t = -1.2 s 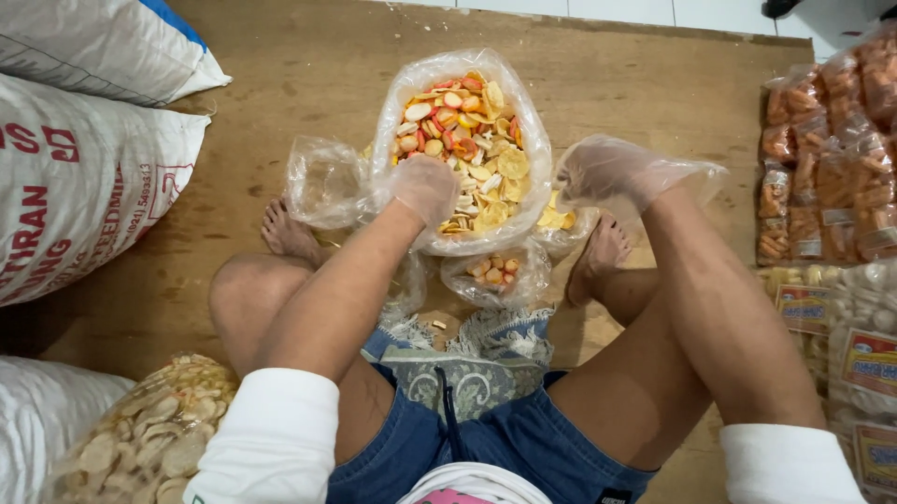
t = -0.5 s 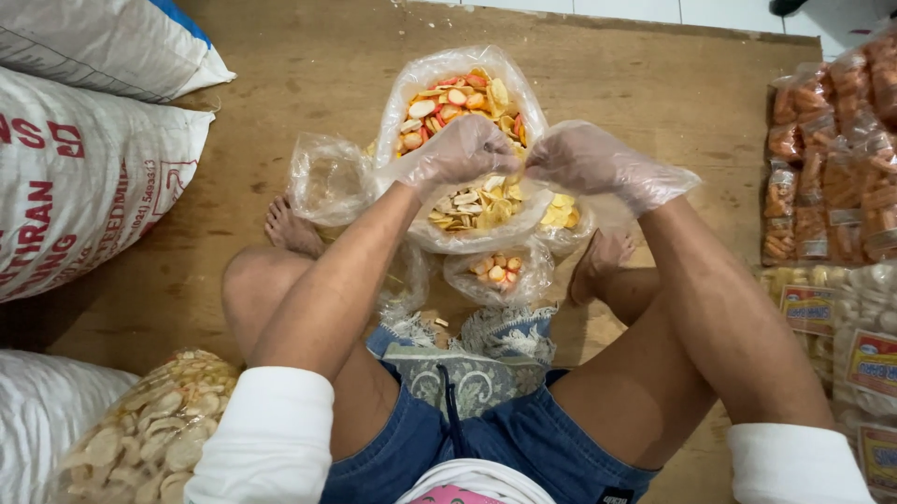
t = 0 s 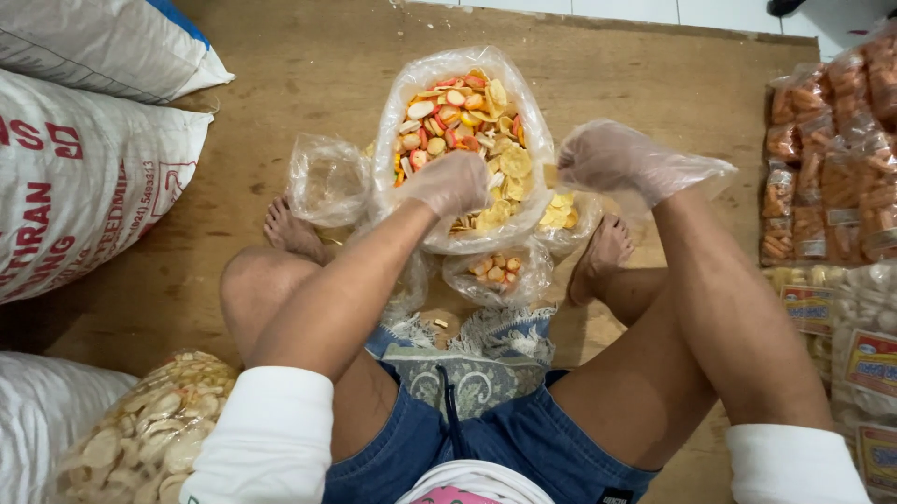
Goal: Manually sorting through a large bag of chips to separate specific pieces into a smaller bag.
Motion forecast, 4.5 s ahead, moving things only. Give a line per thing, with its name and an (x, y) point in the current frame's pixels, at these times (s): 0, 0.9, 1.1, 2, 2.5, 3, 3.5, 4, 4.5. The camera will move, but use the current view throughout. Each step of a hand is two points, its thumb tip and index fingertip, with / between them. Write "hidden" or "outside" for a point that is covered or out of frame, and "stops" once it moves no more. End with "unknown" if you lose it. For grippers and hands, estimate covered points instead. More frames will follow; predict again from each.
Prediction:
yellow round chip: hidden hidden hidden (539, 171) (574, 189) hidden hidden hidden hidden
left hand: (477, 202)/(475, 198) (469, 217)/(474, 223) (475, 214)/(477, 218) (518, 166)/(513, 171) (465, 193)/(463, 197) (458, 191)/(464, 196) (491, 174)/(487, 172) (402, 241)/(390, 225) (405, 233)/(395, 222)
right hand: (566, 187)/(576, 185) (566, 192)/(585, 192) (565, 190)/(577, 193) (555, 171)/(556, 166) (614, 162)/(624, 161) (564, 178)/(573, 174) (515, 191)/(510, 176) (520, 181)/(521, 170) (520, 176)/(525, 186)

